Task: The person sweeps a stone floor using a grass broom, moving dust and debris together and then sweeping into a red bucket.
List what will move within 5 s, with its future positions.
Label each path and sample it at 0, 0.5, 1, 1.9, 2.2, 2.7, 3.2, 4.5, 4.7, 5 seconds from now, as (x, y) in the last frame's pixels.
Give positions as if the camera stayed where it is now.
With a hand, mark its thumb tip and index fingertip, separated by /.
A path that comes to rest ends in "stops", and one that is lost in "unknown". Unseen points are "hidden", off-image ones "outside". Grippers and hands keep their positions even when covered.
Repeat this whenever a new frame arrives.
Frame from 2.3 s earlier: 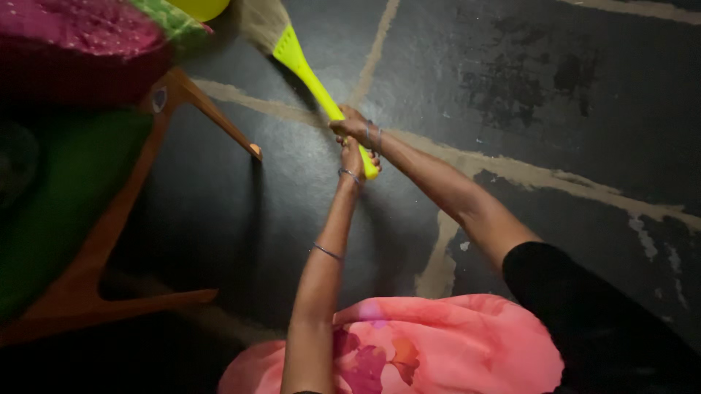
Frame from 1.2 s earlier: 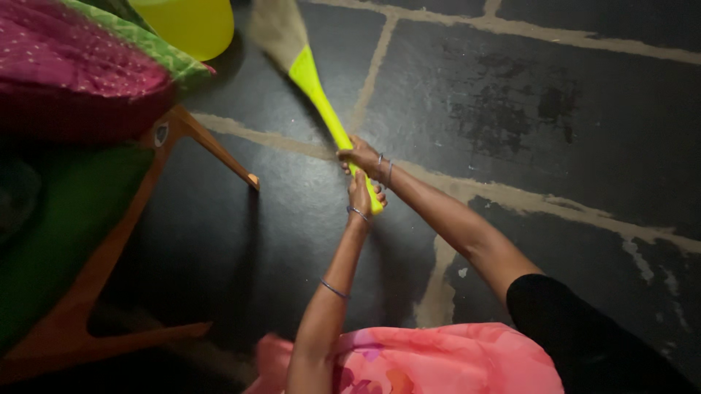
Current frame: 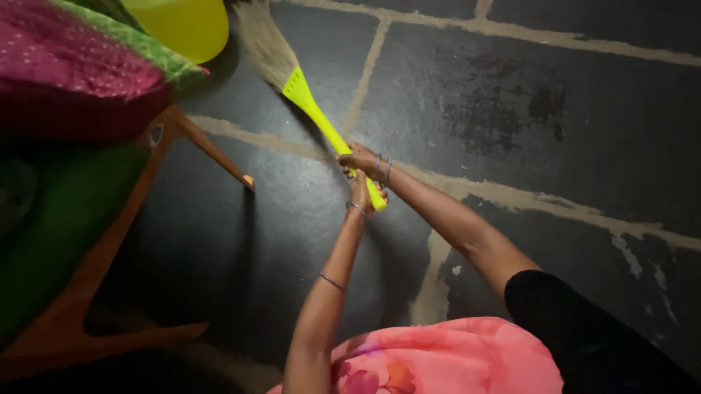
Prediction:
grass broom with neon yellow-green handle: (309, 106) (393, 103) (363, 77) (394, 68) (325, 69) (329, 88) (376, 76) (344, 80) (296, 102) (323, 122)
left hand: (355, 166)/(375, 178) (397, 189)/(402, 201) (385, 172)/(396, 182) (386, 161)/(390, 174) (358, 158)/(368, 167) (353, 154)/(357, 162) (372, 171)/(377, 179) (374, 183)/(376, 192) (357, 186)/(354, 183) (371, 200)/(369, 199)
right hand: (338, 158)/(342, 153) (387, 166)/(393, 160) (369, 152)/(376, 134) (376, 136)/(386, 126) (338, 139)/(344, 122) (339, 142)/(343, 133) (362, 151)/(382, 125) (352, 162)/(359, 141) (330, 171)/(332, 154) (346, 184)/(349, 170)

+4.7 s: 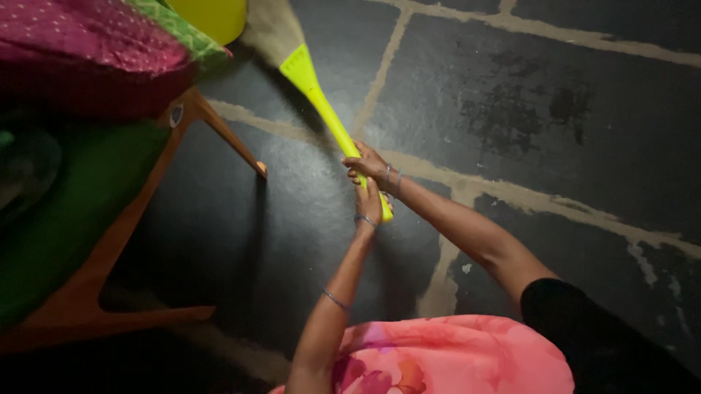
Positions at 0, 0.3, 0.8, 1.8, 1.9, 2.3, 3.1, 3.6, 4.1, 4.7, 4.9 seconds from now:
grass broom with neon yellow-green handle: (312, 90) (338, 112) (425, 78) (391, 93) (401, 85) (342, 72) (397, 78) (311, 99) (390, 94) (332, 81) (309, 104)
left hand: (370, 179)/(367, 175) (382, 193)/(379, 193) (412, 174)/(417, 184) (403, 181)/(405, 185) (407, 178)/(410, 187) (377, 171)/(383, 175) (415, 165)/(416, 171) (371, 171)/(373, 171) (413, 183)/(413, 183) (377, 170)/(383, 173) (367, 179)/(370, 178)
right hand: (344, 163)/(345, 145) (359, 176)/(362, 162) (406, 147)/(419, 131) (388, 157)/(397, 141) (391, 153)/(400, 137) (356, 147)/(364, 125) (395, 137)/(403, 121) (343, 157)/(342, 143) (396, 159)/(403, 145) (352, 152)/(361, 126) (341, 169)/(343, 149)

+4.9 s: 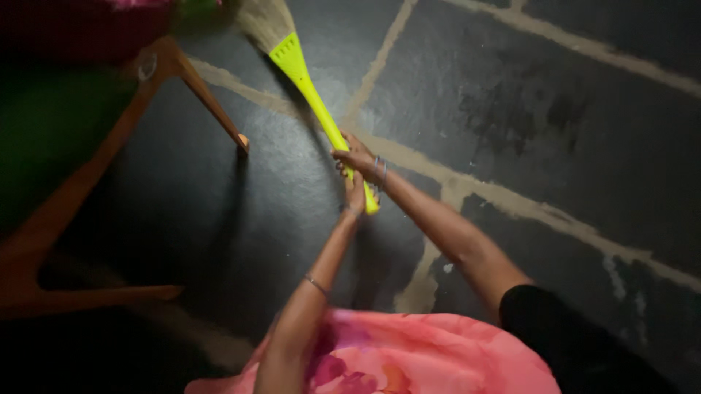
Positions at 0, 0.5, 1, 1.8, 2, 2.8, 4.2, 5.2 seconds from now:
grass broom with neon yellow-green handle: (301, 79) (397, 78) (341, 54) (427, 61) (387, 39) (431, 48) (384, 3) (464, 28)
left hand: (356, 168)/(359, 166) (416, 177)/(409, 168) (385, 166)/(390, 167) (415, 164)/(416, 175) (394, 154)/(398, 160) (414, 133)/(416, 143) (377, 82)/(382, 94) (415, 134)/(419, 141)
right hand: (331, 154)/(335, 133) (396, 149)/(403, 136) (360, 142)/(368, 116) (404, 134)/(419, 117) (379, 123)/(390, 102) (407, 108)/(418, 99) (365, 60)/(386, 35) (423, 92)/(435, 86)

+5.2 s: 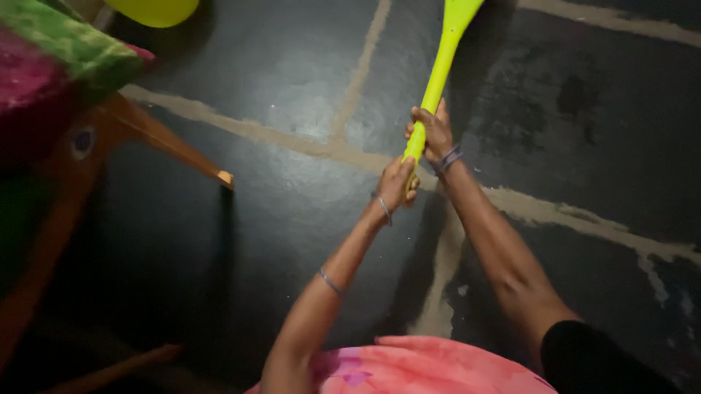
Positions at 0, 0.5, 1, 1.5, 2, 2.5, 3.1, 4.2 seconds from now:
grass broom with neon yellow-green handle: (451, 35) (332, 71) (410, 72) (322, 94) (431, 75) (407, 52) (366, 85) (330, 67)
left hand: (409, 160)/(414, 165) (374, 158)/(386, 169) (420, 188)/(428, 198) (387, 202)/(398, 209) (430, 187)/(438, 199) (411, 192)/(422, 202) (389, 196)/(394, 206) (361, 165)/(371, 175)
right hand: (413, 111)/(426, 101) (353, 132)/(355, 114) (406, 153)/(413, 141) (359, 175)/(361, 158) (421, 154)/(429, 141) (400, 148)/(410, 125) (375, 169)/(380, 157) (345, 144)/(353, 127)

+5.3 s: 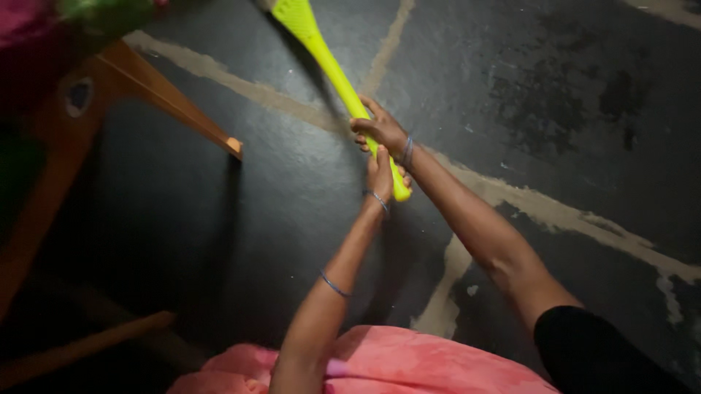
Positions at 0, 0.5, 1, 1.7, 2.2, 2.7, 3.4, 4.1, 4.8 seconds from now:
grass broom with neon yellow-green handle: (312, 42) (465, 48) (393, 17) (450, 49) (382, 26) (418, 50) (383, 49) (497, 87) (426, 84)
left hand: (379, 144)/(389, 156) (444, 173)/(443, 183) (414, 158)/(422, 168) (426, 168)/(424, 180) (399, 173)/(404, 183) (424, 184)/(430, 194) (415, 208)/(419, 215) (450, 210)/(448, 223) (427, 222)/(429, 231)
right hand: (350, 124)/(352, 98) (438, 128)/(443, 127) (399, 117)/(402, 108) (415, 138)/(417, 138) (380, 134)/(378, 125) (411, 143)/(411, 143) (391, 167)/(391, 160) (447, 173)/(450, 173) (410, 186)/(412, 182)

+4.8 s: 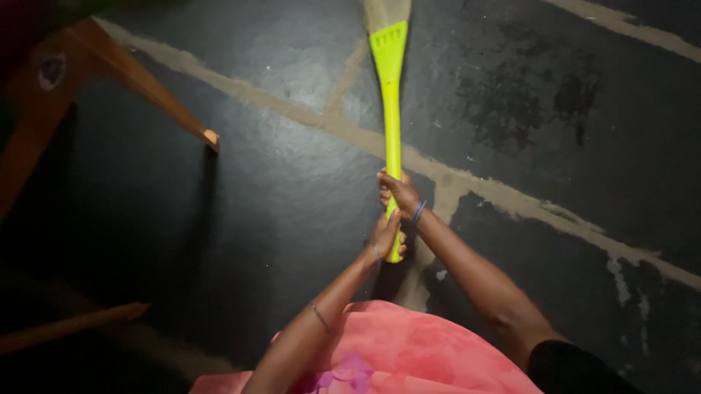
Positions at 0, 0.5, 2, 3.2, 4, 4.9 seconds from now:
grass broom with neon yellow-green handle: (390, 81) (418, 49) (324, 93) (278, 113) (428, 45) (411, 54)
left hand: (395, 210)/(398, 219) (410, 195)/(414, 207) (382, 206)/(394, 214) (381, 189)/(390, 190) (423, 196)/(431, 208) (412, 188)/(421, 200)
right hand: (378, 177)/(380, 173) (396, 154)/(400, 150) (356, 185)/(358, 182) (345, 185)/(344, 182) (413, 160)/(417, 152) (398, 155)/(401, 151)

